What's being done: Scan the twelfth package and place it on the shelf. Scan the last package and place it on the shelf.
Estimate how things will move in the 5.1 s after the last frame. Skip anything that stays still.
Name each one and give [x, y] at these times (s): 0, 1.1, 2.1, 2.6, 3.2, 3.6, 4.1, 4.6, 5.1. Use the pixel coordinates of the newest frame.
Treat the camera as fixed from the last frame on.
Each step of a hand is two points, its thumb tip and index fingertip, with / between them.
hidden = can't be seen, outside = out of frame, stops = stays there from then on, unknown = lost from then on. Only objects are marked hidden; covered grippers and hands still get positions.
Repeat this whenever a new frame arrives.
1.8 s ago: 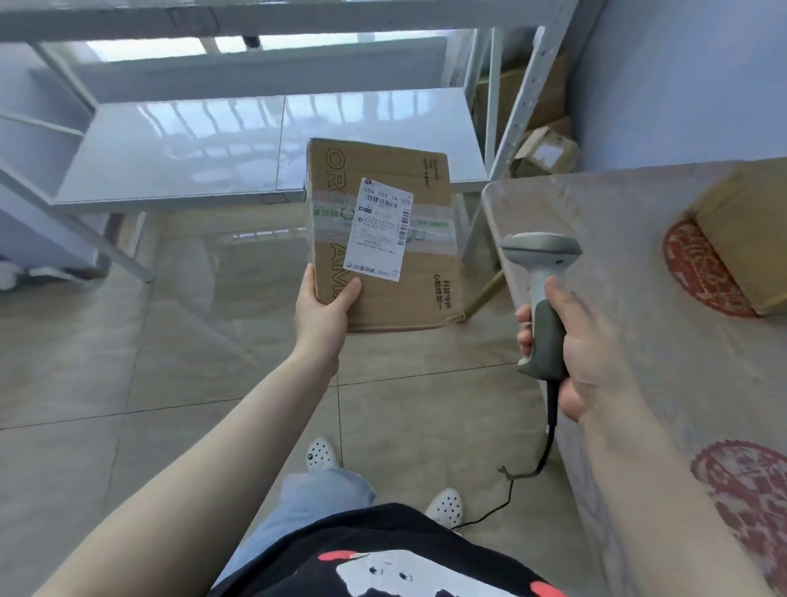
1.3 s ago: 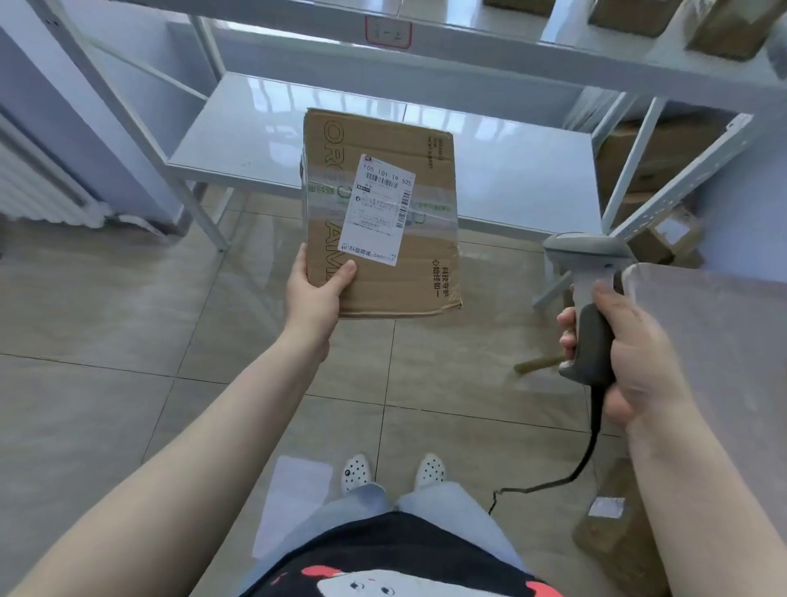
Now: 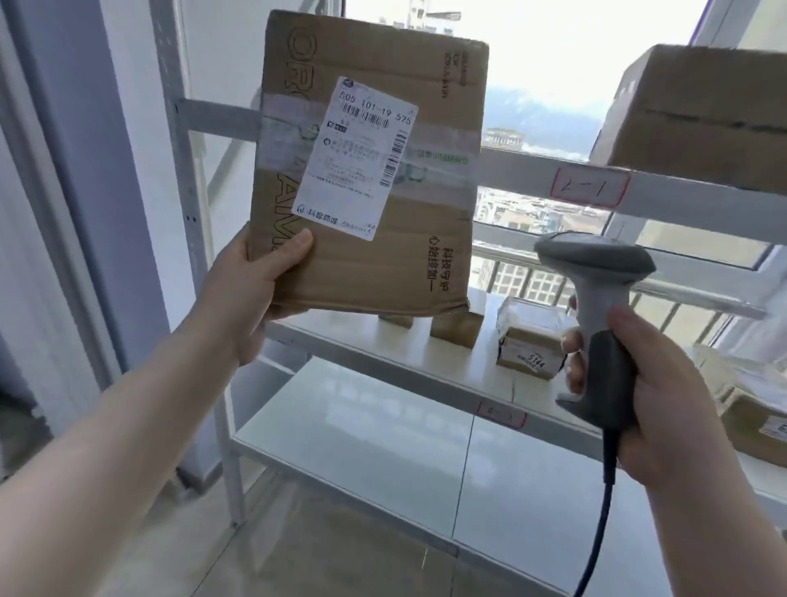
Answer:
cardboard box with white and green tape: [366, 166] [466, 61] [510, 77] [509, 76] [496, 91] hidden hidden hidden hidden
gray and white corded barcode scanner: [601, 326] [605, 190] [589, 193] [581, 191] [569, 263] outside outside hidden hidden
left hand: [309, 233]/[300, 220] outside/[410, 38] [502, 96]/[447, 52] [500, 95]/[446, 59] [476, 160]/[454, 150] [494, 403]/[493, 403] outside outside unknown
right hand: [612, 302]/[576, 309] [616, 157]/[590, 181] [598, 163]/[576, 184] [591, 162]/[569, 180] [575, 234]/[556, 253] [646, 567]/[619, 579] outside unknown

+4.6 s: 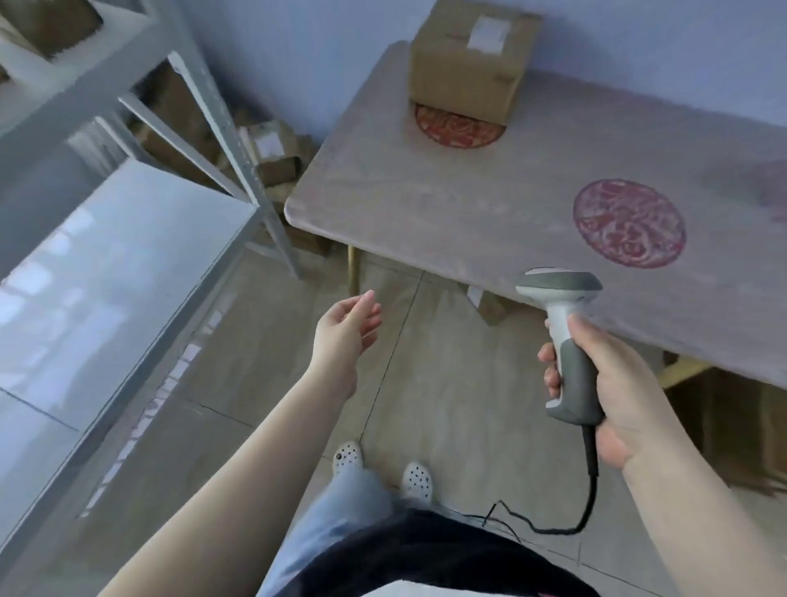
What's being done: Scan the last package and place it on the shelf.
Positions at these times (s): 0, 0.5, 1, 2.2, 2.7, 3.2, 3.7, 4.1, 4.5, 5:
cardboard box with red stripe: [473, 59] [473, 59] [473, 59] [491, 60] [558, 69] [633, 148] [640, 147] [664, 165] [675, 164] [680, 149]
gray and white corded barcode scanner: [568, 342] [702, 302] [757, 185] [697, 118] [759, 139] outside outside outside outside outside
left hand: [372, 294]/[374, 302] [510, 204]/[506, 215] [558, 160]/[555, 169] [476, 42]/[445, 66] [536, 92]/[519, 90] [617, 135]/[568, 153] [633, 145]/[592, 156] [658, 171]/[622, 195] [663, 152]/[625, 177] [670, 149]/[632, 168]
right hand: [566, 315]/[543, 328] [713, 278]/[682, 289] [771, 159]/[731, 190] [698, 96]/[675, 131] [764, 114]/[729, 148] outside outside outside outside outside

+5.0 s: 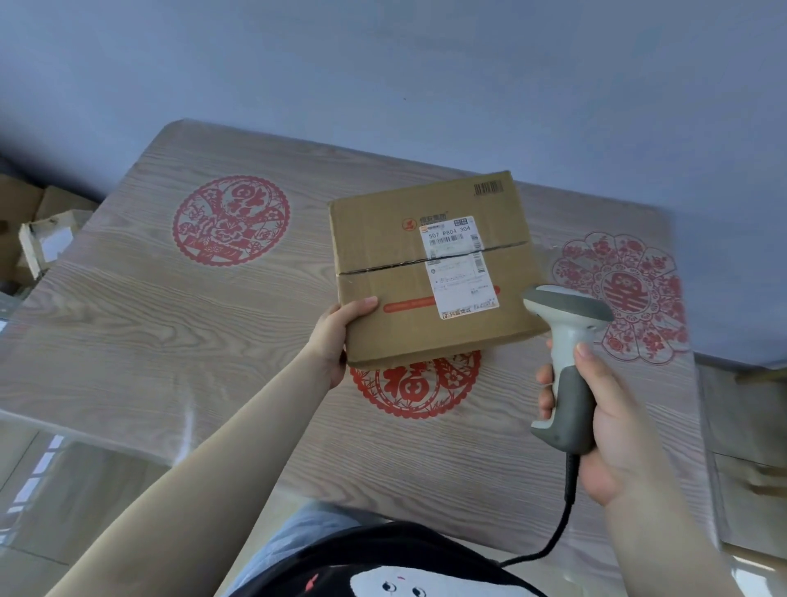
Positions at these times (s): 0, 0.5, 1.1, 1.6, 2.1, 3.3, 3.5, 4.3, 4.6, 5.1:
cardboard box with red stripe: [438, 268] [424, 290] [419, 286] [414, 280] [402, 283] outside hidden hidden hidden hidden
gray and white corded barcode scanner: [569, 364] [541, 352] [551, 361] [544, 354] [544, 366] outside outside hidden hidden hidden
left hand: [380, 302]/[373, 305] [367, 325]/[339, 295] [358, 327]/[325, 293] [354, 321]/[316, 289] [344, 327]/[309, 294] outside unknown
right hand: [578, 346]/[544, 345] [549, 334]/[511, 340] [562, 343]/[518, 343] [557, 338]/[503, 337] [556, 350]/[502, 342] outside unknown

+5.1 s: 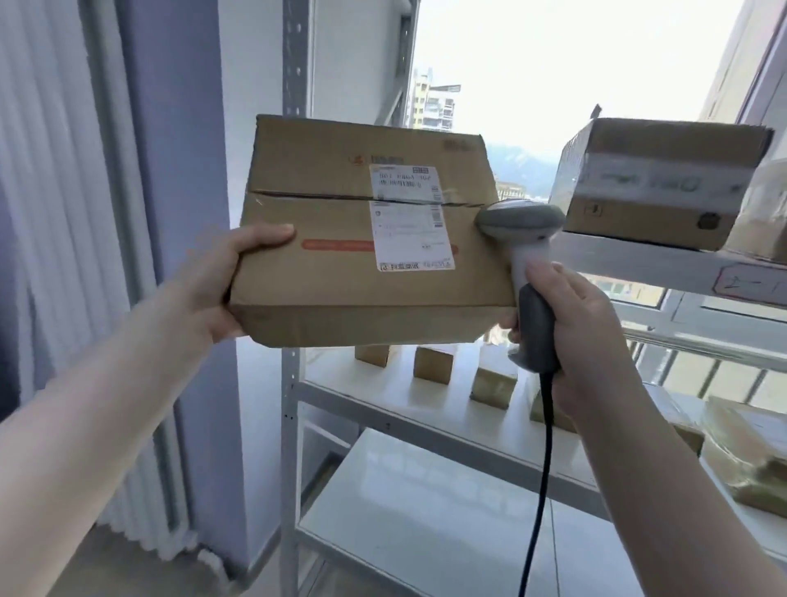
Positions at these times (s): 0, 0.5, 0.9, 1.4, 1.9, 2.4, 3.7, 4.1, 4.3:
cardboard box with red stripe: [374, 231] [417, 159] [430, 172] [454, 169] [459, 171] [463, 170] [462, 193] hidden hidden
gray and white corded barcode scanner: [530, 283] [532, 173] [524, 138] [508, 208] [507, 219] [506, 219] [502, 370] [559, 451] [608, 465]
left hand: [300, 238]/[315, 249] [364, 129]/[365, 147] [372, 113]/[351, 100] [435, 153]/[394, 110] [436, 175]/[381, 135] [440, 178]/[382, 137] [420, 334]/[410, 337] [482, 381]/[469, 381] [536, 389]/[521, 387]
right hand: [527, 253]/[522, 277] [529, 151]/[519, 163] [521, 112]/[513, 131] [506, 188]/[495, 202] [504, 199]/[495, 213] [505, 200]/[497, 214] [501, 354]/[488, 364] [557, 430]/[539, 448] [609, 444]/[587, 460]

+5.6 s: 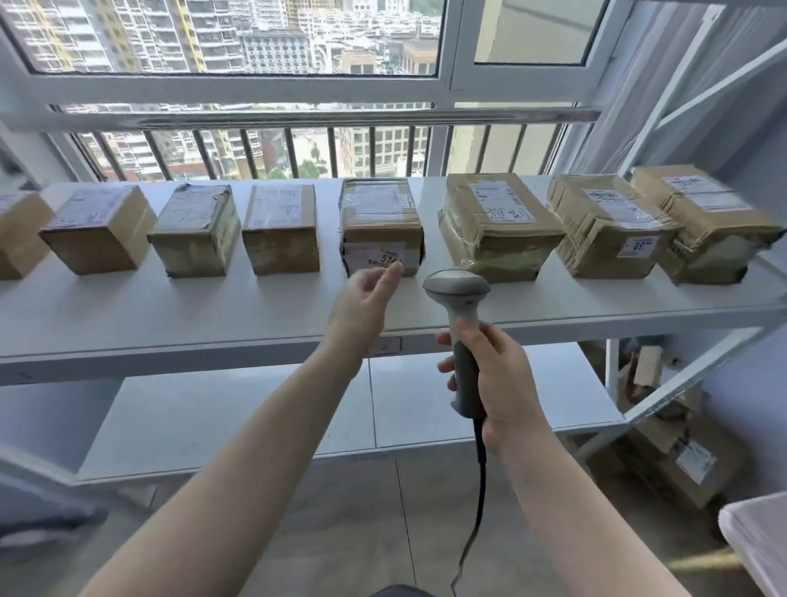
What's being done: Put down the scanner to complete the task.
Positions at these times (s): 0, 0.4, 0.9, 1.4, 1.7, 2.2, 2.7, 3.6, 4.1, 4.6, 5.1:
gray and white corded barcode scanner: [464, 340] [417, 399] [393, 584] outside outside hidden hidden hidden hidden hidden hidden
left hand: [399, 266]/[390, 274] [419, 370]/[441, 382] [402, 531]/[411, 543] outside outside unknown
right hand: [460, 314]/[446, 330] [415, 405]/[427, 410] outside outside unknown

